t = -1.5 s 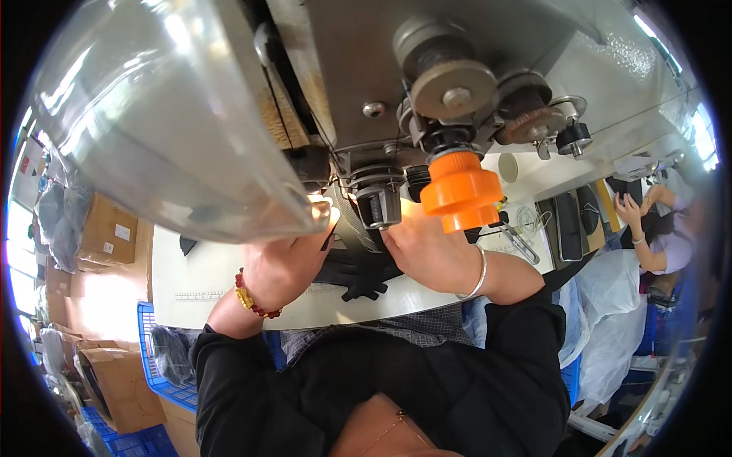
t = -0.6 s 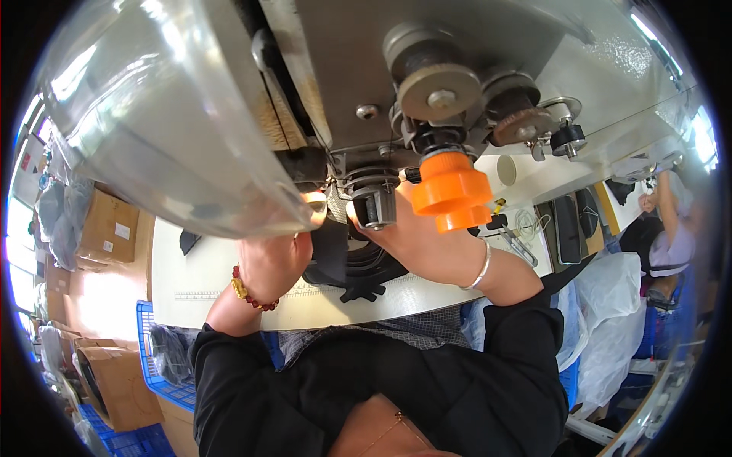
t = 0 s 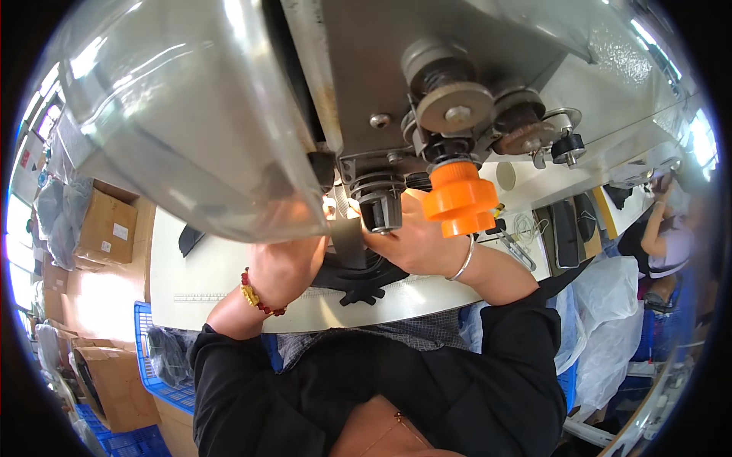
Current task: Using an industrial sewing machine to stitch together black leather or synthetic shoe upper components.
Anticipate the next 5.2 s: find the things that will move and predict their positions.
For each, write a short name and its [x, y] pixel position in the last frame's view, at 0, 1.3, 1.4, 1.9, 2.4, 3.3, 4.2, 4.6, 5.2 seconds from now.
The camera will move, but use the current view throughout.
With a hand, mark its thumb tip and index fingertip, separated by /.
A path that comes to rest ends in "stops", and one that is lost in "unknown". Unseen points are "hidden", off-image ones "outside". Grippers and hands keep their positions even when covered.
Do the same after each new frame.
black branched shoe upper piece: [347, 240] [350, 216] [348, 213] hidden hidden hidden [212, 199] [211, 214] [200, 230]
rounded black fabric panel: hidden hidden hidden hidden hidden hidden [444, 239] [439, 237] [431, 233]
left hand: [317, 235]/[326, 213] [327, 240]/[339, 228] [327, 236]/[339, 227] [324, 229]/[325, 212] [315, 224]/[314, 221] [313, 213]/[319, 201] [192, 197]/[195, 202] [192, 224]/[189, 222] [334, 297]/[337, 283]
right hand: [366, 237]/[359, 230] [373, 228]/[359, 218] [371, 229]/[360, 220] [372, 216]/[367, 213] [373, 218]/[367, 208] [377, 219]/[376, 218] [452, 260]/[456, 238] [450, 255]/[455, 239] [450, 218]/[450, 212]

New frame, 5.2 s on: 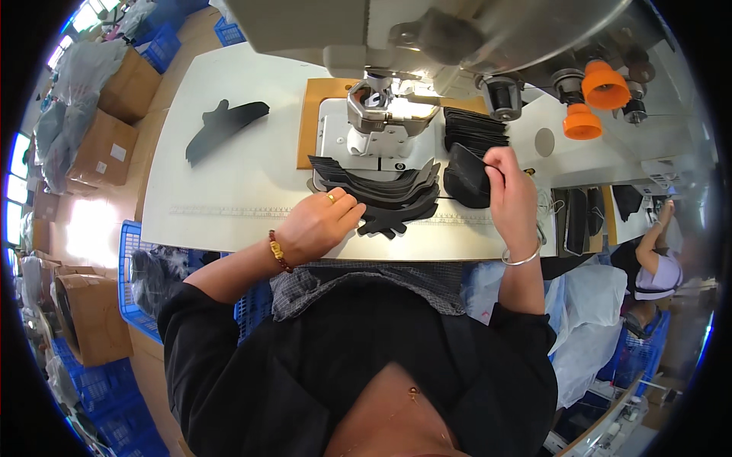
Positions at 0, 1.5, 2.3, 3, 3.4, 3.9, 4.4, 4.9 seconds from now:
black branched shoe upper piece: [387, 213] [393, 180] [379, 167] [381, 158] [389, 159] [391, 163] [412, 176] [404, 171]
rounded black fabric panel: [467, 177] [414, 133] [402, 135] hidden hidden hidden hidden hidden
left hand: [351, 225]/[359, 210] [372, 144]/[391, 124] [365, 135]/[375, 125] [362, 136]/[374, 127] [367, 131]/[379, 121] [365, 132]/[384, 119] [365, 150]/[382, 131] [378, 144]/[394, 132]
right hand: [489, 168]/[491, 161] [444, 132]/[451, 131] [443, 146]/[437, 133] [439, 145]/[447, 139] [432, 148]/[440, 138] [445, 148]/[462, 150] [444, 134]/[437, 118] [449, 131]/[443, 121]

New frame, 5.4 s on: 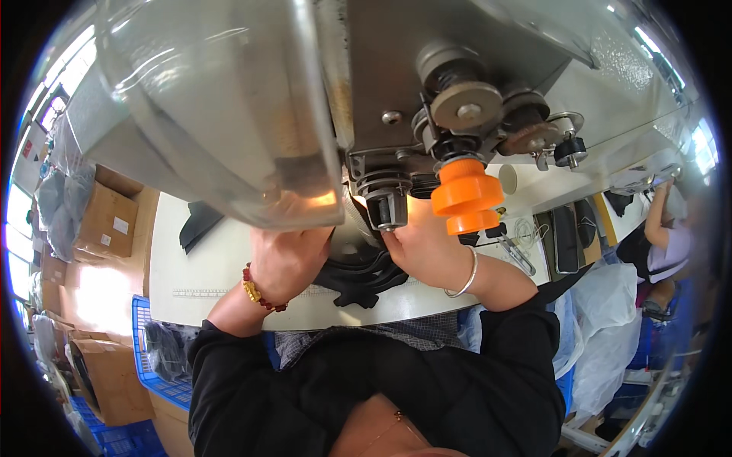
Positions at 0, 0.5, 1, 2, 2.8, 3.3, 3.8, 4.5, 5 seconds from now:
black branched shoe upper piece: [357, 236] [351, 253] [356, 235] [346, 239] [334, 229] [354, 211] hidden hidden hidden
left hand: [316, 232]/[314, 235] [318, 234]/[330, 217] [331, 225]/[330, 216] [318, 234]/[309, 236] [306, 233]/[308, 231] [333, 234]/[343, 221] [332, 226]/[334, 218] [321, 227]/[319, 216] [323, 219]/[325, 206]
right hand: [379, 231]/[368, 223] [384, 232]/[366, 220] [385, 233]/[366, 224] [373, 237]/[364, 229] [370, 225]/[365, 209] [381, 221]/[363, 216] [368, 224]/[358, 212] [371, 220]/[363, 212] [384, 215]/[361, 199]

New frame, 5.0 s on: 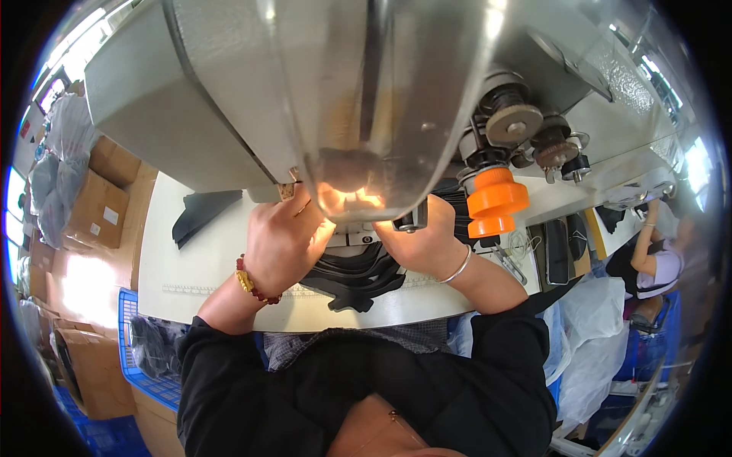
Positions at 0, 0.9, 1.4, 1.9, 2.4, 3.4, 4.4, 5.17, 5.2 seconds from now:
black branched shoe upper piece: hidden hidden [255, 194] [183, 226] [205, 227] stops
black branched shoe upper piece: hidden [348, 291] [348, 291] [348, 291] [348, 291] [349, 273] [356, 240] stops
rounded black fabric panel: hidden [377, 199] [418, 180] [433, 181] [433, 181] hidden hidden hidden hidden
rounded black fabric panel: hidden hidden [437, 255] [437, 255] [436, 254] [377, 211] [362, 211] hidden hidden
left hand: [325, 220]/[329, 207] [306, 172]/[307, 146] [257, 145]/[259, 142] [179, 210]/[181, 212] [204, 211]/[198, 208] [306, 264]/[321, 244] [313, 222]/[323, 213] stops
right hand: [385, 220]/[364, 203] [383, 212]/[364, 201] [433, 203]/[442, 201] [450, 270]/[455, 246] [448, 262]/[454, 255] [401, 207]/[382, 194] [404, 220]/[403, 216] [398, 211]/[400, 208] [398, 212]/[402, 209]

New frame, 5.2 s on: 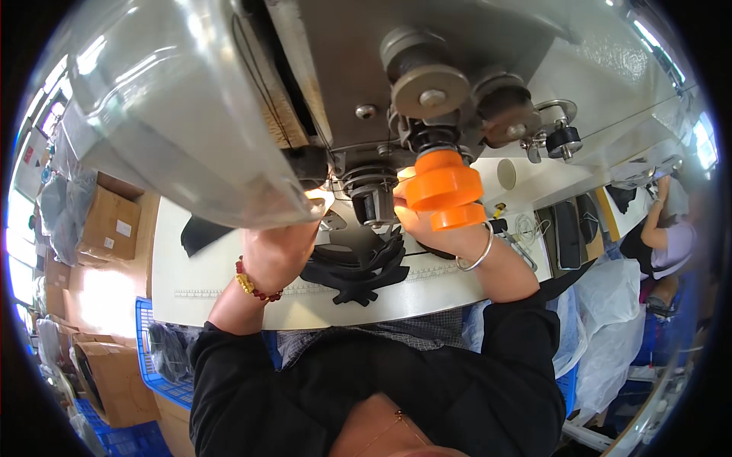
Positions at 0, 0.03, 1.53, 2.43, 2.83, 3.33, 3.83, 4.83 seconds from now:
black branched shoe upper piece: [351, 234] [351, 234] [355, 225] [353, 240] [351, 237] [334, 238] [344, 243] [331, 232]
left hand: [310, 216]/[319, 206] [311, 216]/[320, 207] [321, 227]/[324, 207] [319, 229]/[326, 222] [319, 229]/[315, 224] [298, 230]/[310, 205] [320, 233]/[327, 215] [302, 242]/[318, 216]
right hand: [390, 204]/[392, 200] [390, 204]/[394, 201] [383, 216]/[373, 212] [370, 233]/[367, 225] [374, 231]/[361, 220] [369, 231]/[353, 203] [365, 239]/[349, 225] [378, 218]/[363, 206]

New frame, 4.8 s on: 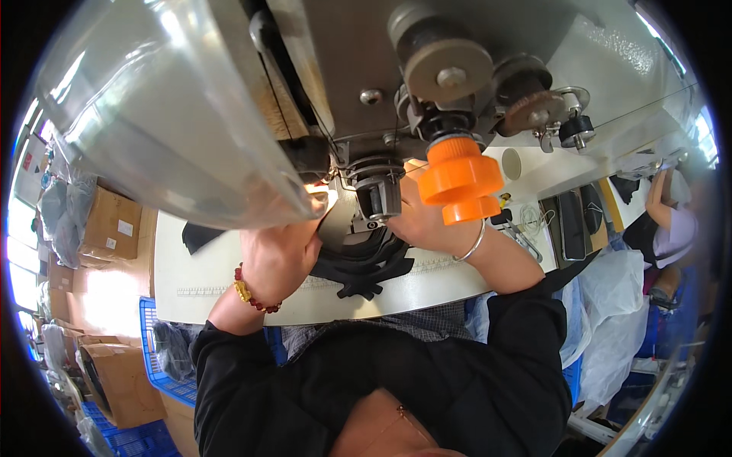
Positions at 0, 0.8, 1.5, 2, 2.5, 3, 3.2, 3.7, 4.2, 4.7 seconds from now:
black branched shoe upper piece: [335, 225] [349, 202] hidden hidden hidden [300, 170] [303, 166] [254, 190] [217, 210] [200, 225]
left hand: [306, 236]/[321, 209] [328, 226]/[338, 214] [311, 219]/[303, 217] [313, 214]/[317, 198] [322, 199]/[320, 194] [288, 140]/[289, 124] [293, 139]/[294, 122] [299, 133]/[295, 129] [193, 223]/[195, 225] [280, 258]/[282, 257]
right hand: [383, 210]/[368, 198] [375, 220]/[356, 209] [377, 215]/[366, 209] [376, 211]/[371, 202] [380, 203]/[361, 189] [459, 235]/[468, 222] [459, 252]/[464, 236] [450, 248]/[457, 223] [452, 245]/[460, 220] [447, 243]/[455, 226]

